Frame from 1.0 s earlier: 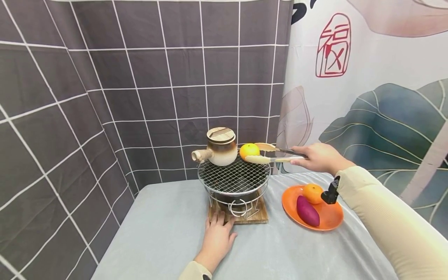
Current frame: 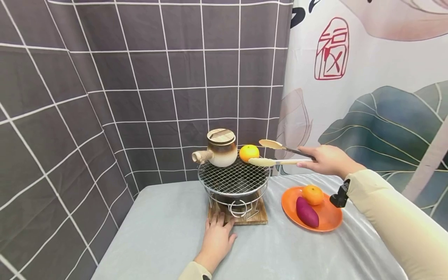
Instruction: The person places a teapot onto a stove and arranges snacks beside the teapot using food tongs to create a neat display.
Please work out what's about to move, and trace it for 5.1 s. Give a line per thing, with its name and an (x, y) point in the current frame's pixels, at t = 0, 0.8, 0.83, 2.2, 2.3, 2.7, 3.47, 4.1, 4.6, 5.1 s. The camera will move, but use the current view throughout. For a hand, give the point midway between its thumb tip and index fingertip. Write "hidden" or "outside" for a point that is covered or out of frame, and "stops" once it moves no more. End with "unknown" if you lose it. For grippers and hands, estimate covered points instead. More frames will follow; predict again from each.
food tongs with cream tips: (285, 155) (311, 160) (313, 161) (338, 190) (339, 192) (341, 196) (341, 203) (341, 204) (338, 197) (333, 184)
orange mandarin: (313, 195) (313, 195) (313, 195) (313, 195) (313, 195) (313, 195) (313, 195) (312, 195) (311, 188) (305, 176)
right hand: (302, 159) (332, 166) (333, 167) (364, 196) (365, 198) (366, 202) (365, 208) (363, 210) (362, 202) (357, 189)

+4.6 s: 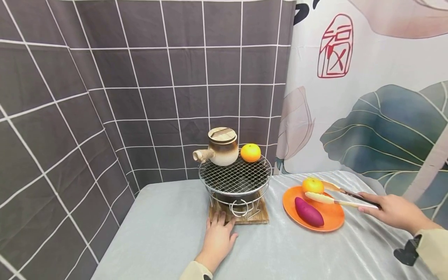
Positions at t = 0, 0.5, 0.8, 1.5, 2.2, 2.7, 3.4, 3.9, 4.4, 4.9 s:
food tongs with cream tips: (340, 197) (335, 184) (333, 177) (325, 166) (312, 162) (303, 163) (291, 168) stops
orange mandarin: (313, 187) (307, 176) (305, 168) (296, 159) (284, 158) (274, 159) (261, 166) (257, 168) stops
right hand: (365, 203) (359, 189) (358, 182) (351, 169) (337, 165) (327, 166) (314, 171) (309, 173) (308, 172) (312, 170)

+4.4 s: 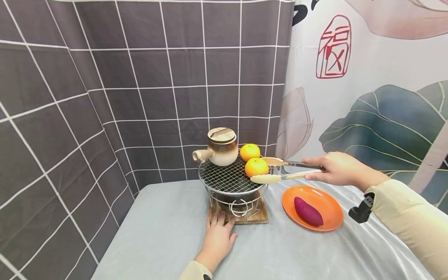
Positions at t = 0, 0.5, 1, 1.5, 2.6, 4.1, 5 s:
food tongs with cream tips: (285, 170) (287, 167) (300, 164) (321, 172) (333, 206) (335, 214) (330, 182)
purple sweet potato: (308, 212) (308, 212) (308, 212) (308, 212) (308, 212) (307, 206) (302, 176)
right hand: (307, 172) (311, 169) (327, 168) (348, 176) (359, 211) (360, 219) (358, 185)

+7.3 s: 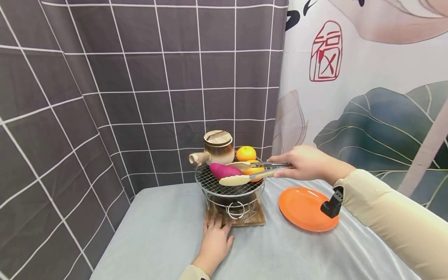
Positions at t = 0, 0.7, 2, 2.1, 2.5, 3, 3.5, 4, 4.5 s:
food tongs with cream tips: (255, 170) (250, 176) (247, 172) (247, 171) (254, 160) (280, 143) (308, 143) (336, 161) hidden
right hand: (276, 170) (268, 175) (266, 171) (266, 170) (276, 159) (302, 145) (334, 146) (362, 165) unknown

